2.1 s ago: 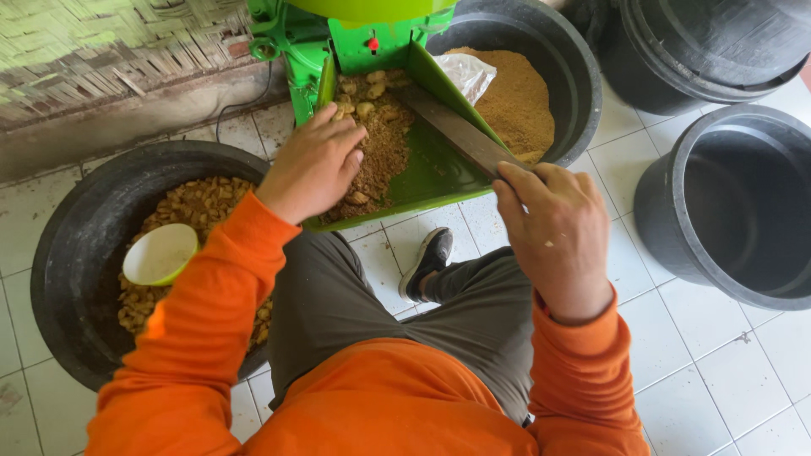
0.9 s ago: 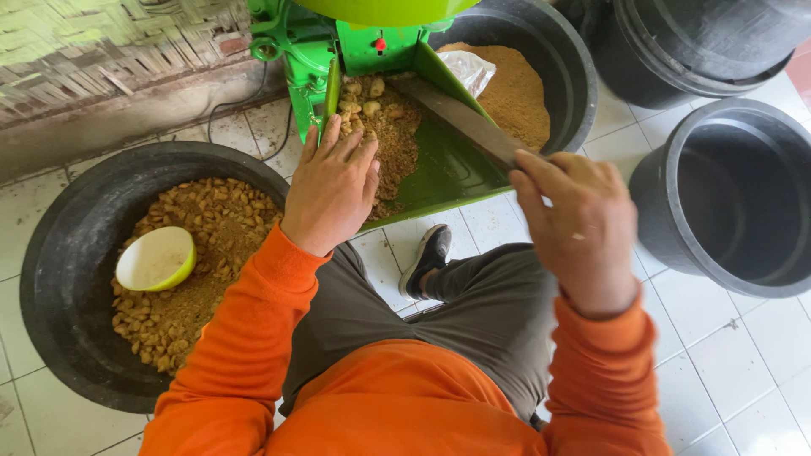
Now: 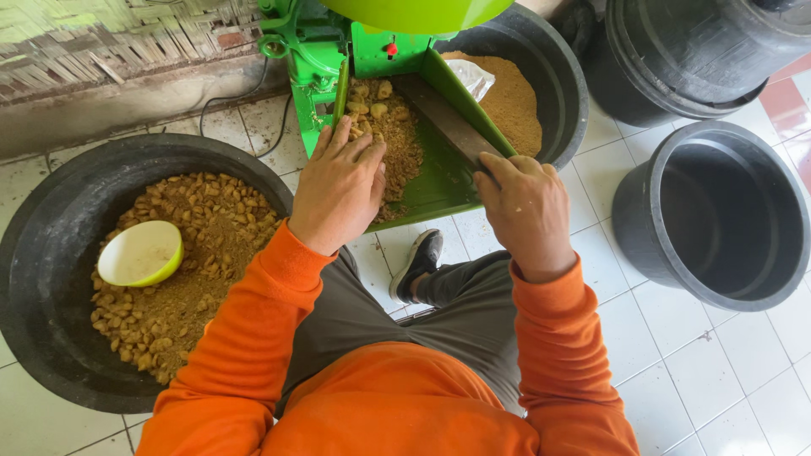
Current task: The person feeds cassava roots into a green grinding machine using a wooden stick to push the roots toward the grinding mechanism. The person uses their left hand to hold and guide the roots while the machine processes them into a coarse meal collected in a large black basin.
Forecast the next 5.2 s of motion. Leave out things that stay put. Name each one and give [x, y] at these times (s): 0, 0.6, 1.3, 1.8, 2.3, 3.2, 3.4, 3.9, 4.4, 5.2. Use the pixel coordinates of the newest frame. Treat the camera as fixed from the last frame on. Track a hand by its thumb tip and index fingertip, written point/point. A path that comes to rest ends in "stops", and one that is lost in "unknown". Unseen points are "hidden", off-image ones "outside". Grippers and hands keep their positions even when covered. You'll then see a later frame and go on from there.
flat wooden stick: [454, 128] [450, 127] [491, 162] [481, 150] [455, 129] [464, 147] [469, 148] [447, 132] [455, 128] [467, 137]
right hand: [479, 177]/[487, 156] [470, 175]/[476, 153] [545, 212]/[550, 191] [512, 196]/[517, 175] [474, 177]/[481, 158] [503, 197]/[509, 175] [496, 196]/[504, 174] [462, 175]/[468, 154] [473, 164]/[478, 145] [499, 189]/[503, 170]

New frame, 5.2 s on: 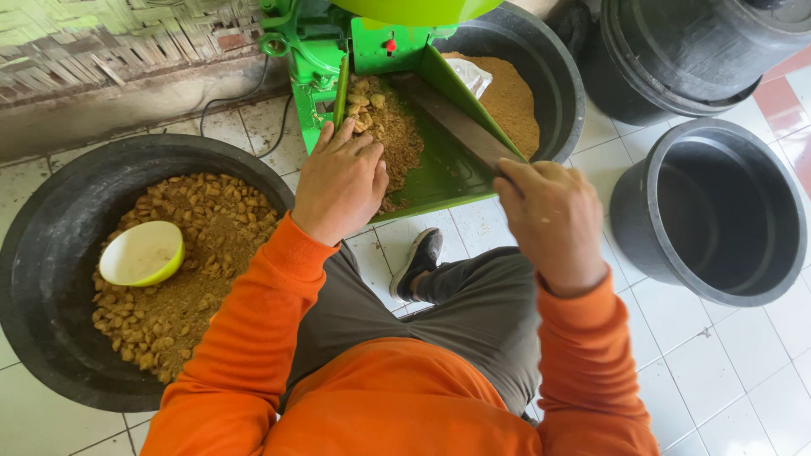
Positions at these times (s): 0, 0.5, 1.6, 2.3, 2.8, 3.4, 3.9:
flat wooden stick: [469, 132] [442, 122] [473, 146] [443, 120] [511, 132] [514, 153] [505, 160]
small pile of cassava pieces: [385, 134] [390, 135] [381, 135] [386, 135] [386, 137] [386, 165] [386, 165]
left hand: [381, 165]/[377, 150] [380, 167]/[379, 152] [381, 168]/[372, 164] [380, 169]/[377, 161] [379, 164]/[375, 156] [351, 144]/[353, 127] [370, 152]/[381, 121]
right hand: [500, 182]/[504, 164] [455, 165]/[460, 145] [510, 194]/[513, 175] [457, 161]/[462, 144] [584, 176]/[583, 162] [594, 201]/[591, 190] [591, 218]/[586, 209]

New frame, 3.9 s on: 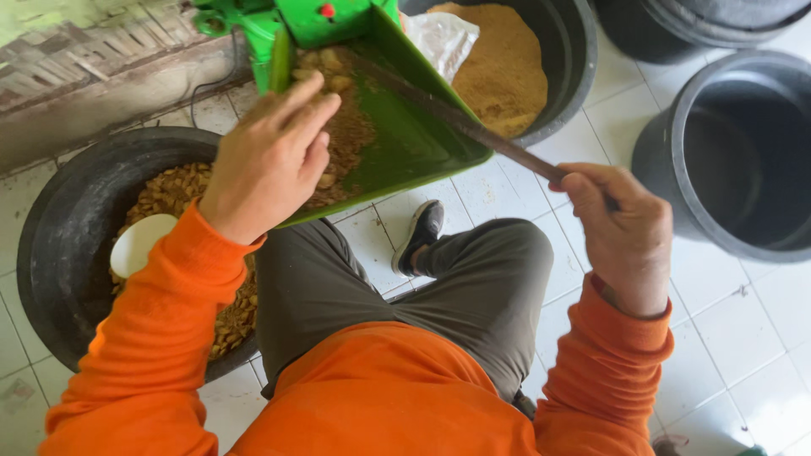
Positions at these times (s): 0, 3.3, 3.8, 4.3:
flat wooden stick: [471, 128] hidden [489, 58] hidden
right hand: [573, 182]/[568, 173] [403, 58]/[404, 65] [502, 67]/[504, 75] [418, 47]/[405, 55]

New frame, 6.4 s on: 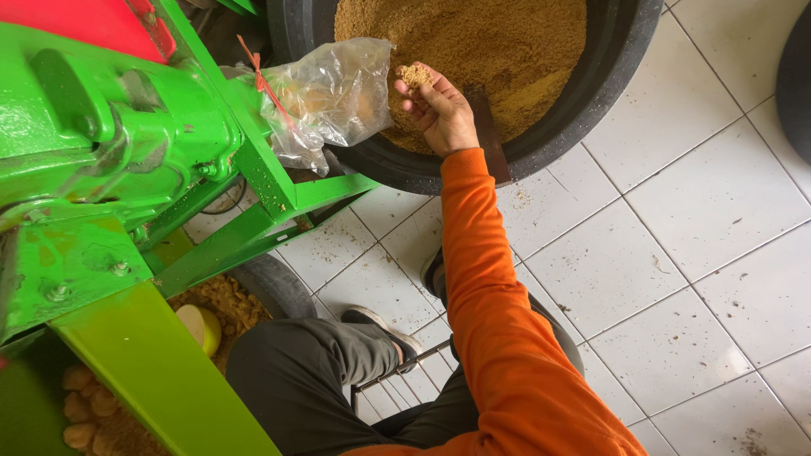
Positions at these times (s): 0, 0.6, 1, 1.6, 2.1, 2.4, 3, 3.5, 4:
blue cloth rag: hidden hidden hidden outside outside outside [87, 326] [142, 325] [200, 369]
handful of ground meal: [414, 77] [414, 103] hidden hidden hidden hidden hidden hidden hidden
right hand: [425, 86]/[417, 70] [405, 107]/[413, 98] [440, 123]/[450, 132] [407, 282]/[415, 239] outside unknown

